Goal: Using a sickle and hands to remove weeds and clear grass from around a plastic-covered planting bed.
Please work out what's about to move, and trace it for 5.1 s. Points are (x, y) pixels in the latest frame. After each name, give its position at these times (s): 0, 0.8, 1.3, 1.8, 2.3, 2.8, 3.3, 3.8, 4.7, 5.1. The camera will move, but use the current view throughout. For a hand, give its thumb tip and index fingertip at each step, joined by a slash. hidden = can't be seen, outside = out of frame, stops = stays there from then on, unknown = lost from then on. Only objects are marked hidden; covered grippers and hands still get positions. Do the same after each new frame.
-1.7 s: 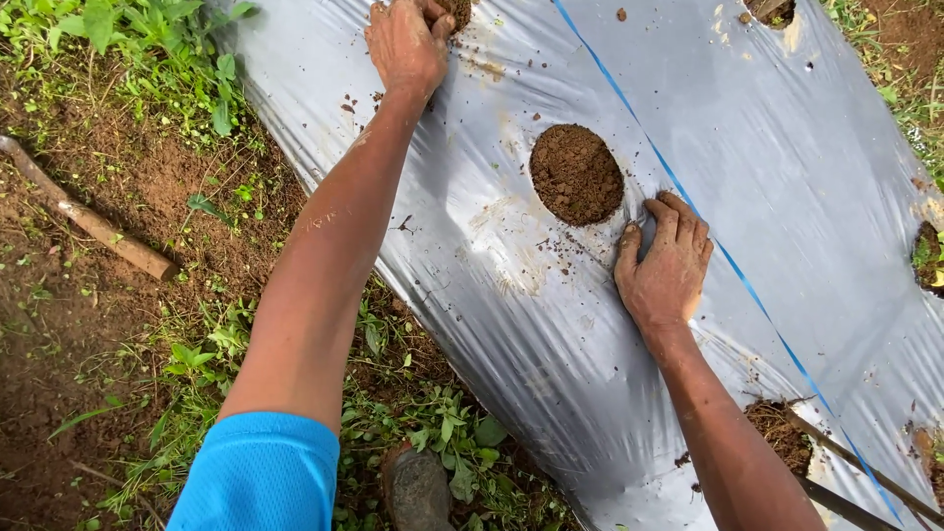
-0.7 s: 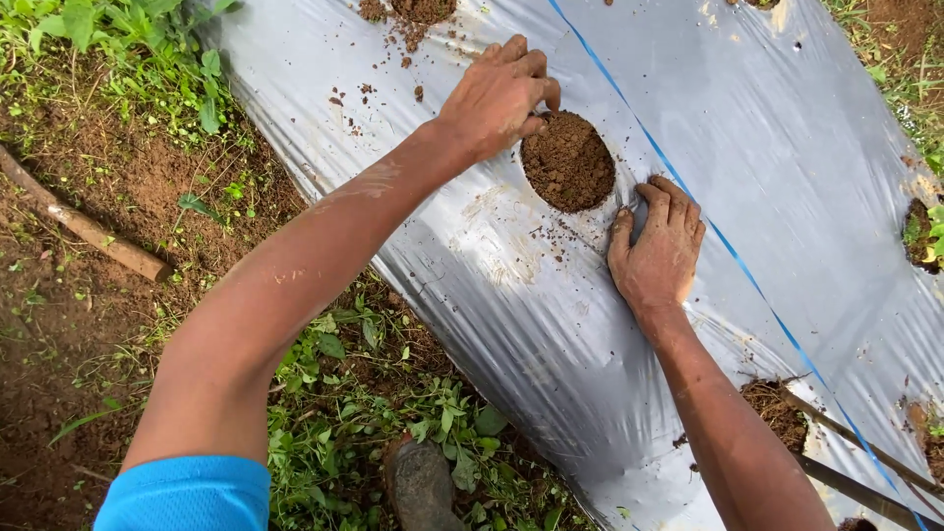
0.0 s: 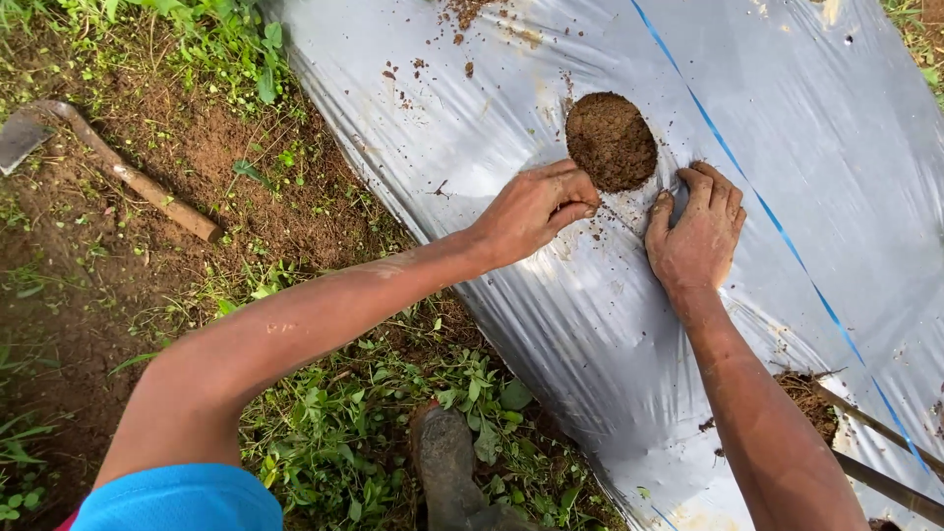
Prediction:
left hand: (587, 204)/(582, 202) (335, 224)/(344, 225) (314, 155)/(319, 148) (361, 201)/(344, 184) (299, 207)/(291, 186) (289, 182)/(275, 166) (279, 191)/(283, 187) (375, 194)/(362, 205) (383, 241)/(387, 240) (378, 195)/(377, 194)

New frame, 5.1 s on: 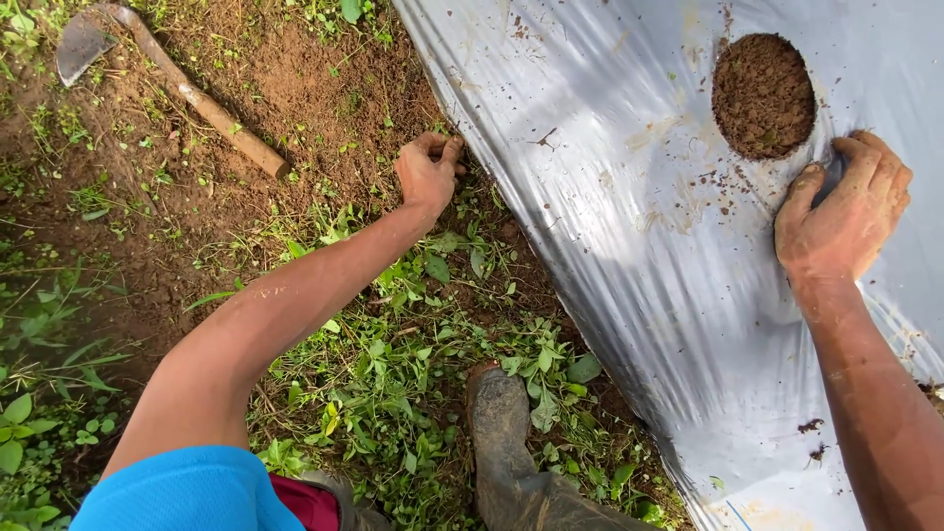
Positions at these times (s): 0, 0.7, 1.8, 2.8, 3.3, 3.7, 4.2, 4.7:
left hand: (457, 143)/(455, 142) (458, 132)/(457, 139) (471, 214)/(472, 213) (465, 200)/(453, 181) (496, 235)/(483, 232) (479, 226)/(489, 234) (487, 220)/(467, 231) (466, 187)/(441, 149)

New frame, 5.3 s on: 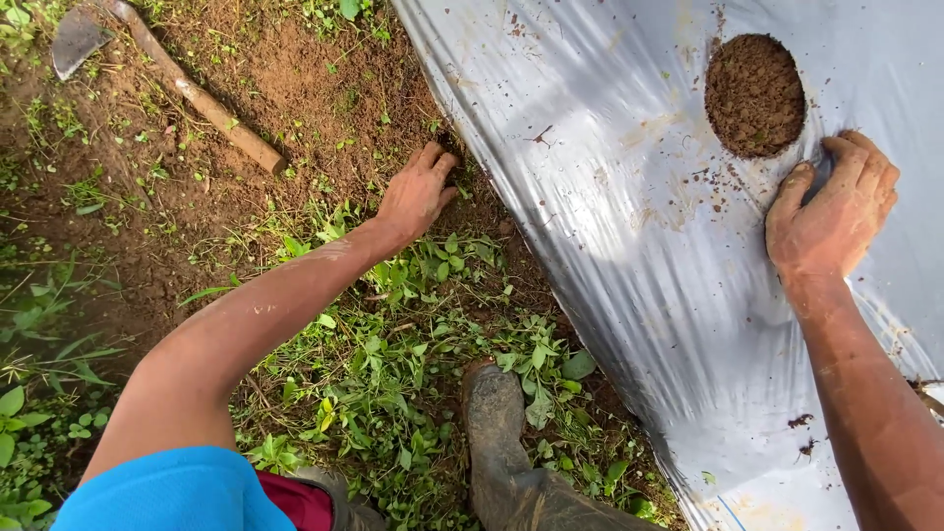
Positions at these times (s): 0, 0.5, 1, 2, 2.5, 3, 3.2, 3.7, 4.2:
left hand: (452, 187)/(452, 163) (403, 168)/(387, 136) (415, 170)/(384, 136) (466, 182)/(460, 163) (457, 197)/(444, 159) (436, 261)/(460, 260) (406, 273)/(400, 233) (377, 354)/(380, 289) (243, 379)/(238, 327)
right hand: (805, 172)/(826, 146) (803, 176)/(824, 151) (799, 176)/(821, 150) (801, 174)/(822, 149) (801, 173)/(822, 146) (801, 176)/(822, 150) (799, 181)/(819, 153) (481, 235)/(468, 212) (201, 159)/(202, 126)

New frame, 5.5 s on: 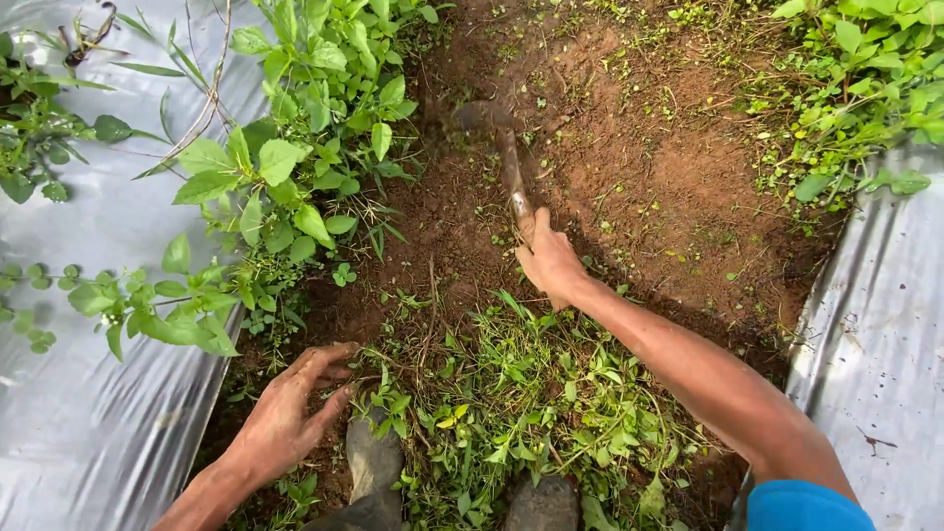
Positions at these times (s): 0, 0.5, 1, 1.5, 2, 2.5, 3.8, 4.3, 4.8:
sickle with wooden handle: (518, 199) (529, 156) (559, 120) (509, 248) (532, 264) (537, 226) (521, 254) stops
small leafy weed sprig: hidden hidden hidden hidden hidden hidden (278, 276) (312, 216) (371, 214)
left hand: (350, 389)/(355, 351) (357, 403)/(363, 367) (356, 403)/(364, 368) (379, 395)/(385, 362) (383, 399)/(388, 362) (337, 387)/(330, 352) (145, 389)/(151, 363) (247, 291)/(253, 266) (269, 296)/(270, 259)
right hand: (523, 246)/(529, 224) (527, 200)/(539, 185) (549, 154)/(566, 142) (525, 286)/(529, 265) (548, 313)/(549, 288) (536, 283)/(543, 263) (273, 377)/(272, 357) (299, 256)/(304, 238) (358, 253)/(362, 251)

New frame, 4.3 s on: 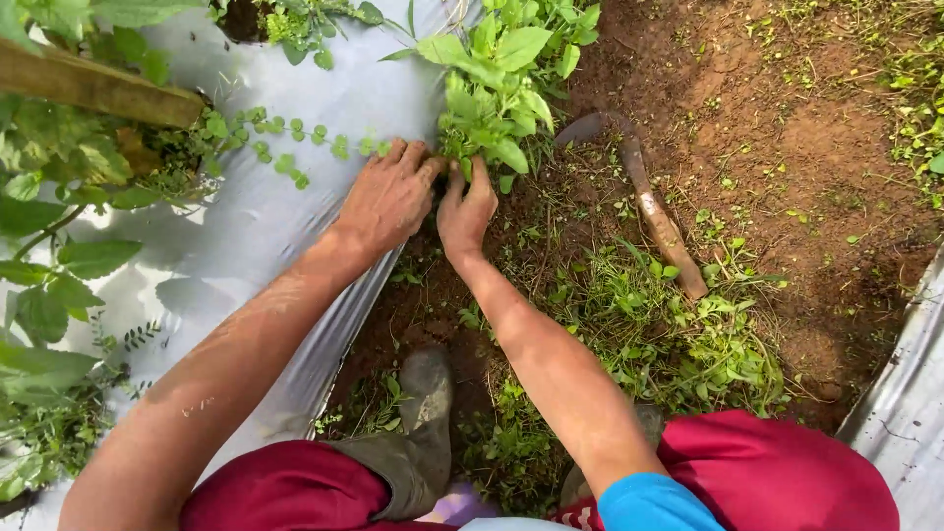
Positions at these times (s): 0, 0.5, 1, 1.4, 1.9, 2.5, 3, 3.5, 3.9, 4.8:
small leafy weed sprig: (484, 133) (524, 143) (537, 152) (533, 150) (589, 212) hidden hidden hidden hidden hidden
leafy weed stalk: hidden hidden hidden hidden (525, 143) (515, 144) (518, 144) (518, 147) (519, 143) (506, 184)
right hand: (460, 170)/(465, 154) (505, 178)/(500, 180) (501, 187)/(505, 181) (509, 178)/(510, 172) (537, 216)/(554, 216) (493, 156)/(508, 154) (485, 155)/(493, 155) (479, 154)/(478, 168) (485, 174)/(497, 165) (485, 231)/(493, 222)

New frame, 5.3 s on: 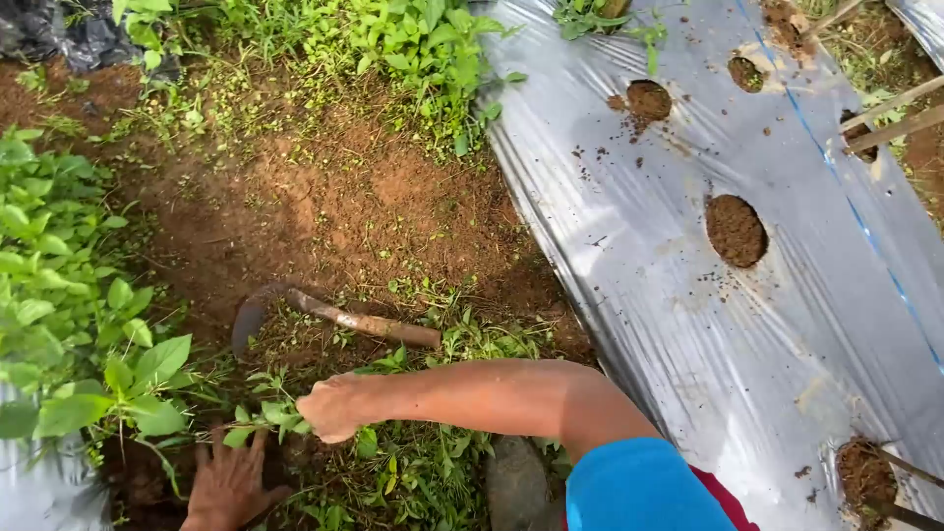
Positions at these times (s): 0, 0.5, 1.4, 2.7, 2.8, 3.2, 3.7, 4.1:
pile of loose cut weeds: (435, 398) (435, 398) (460, 406) (449, 391) (448, 391) (454, 385) (465, 386) (463, 384)
leafy weed stalk: (273, 413) (431, 387) (439, 403) hidden hidden hidden hidden hidden
left hand: (295, 489)/(264, 423) (318, 504)/(298, 443) (377, 441)/(383, 429) (363, 450)/(351, 419) (369, 449)/(359, 413) (424, 445)/(418, 413) (454, 445)/(458, 406) (454, 436)/(450, 407)
right hand: (333, 421)/(328, 424) (471, 399)/(461, 394) (454, 447)/(465, 423) (471, 407)/(480, 401) (472, 406)/(481, 400) (472, 424)/(464, 390) (485, 432)/(480, 399) (487, 424)/(484, 399)

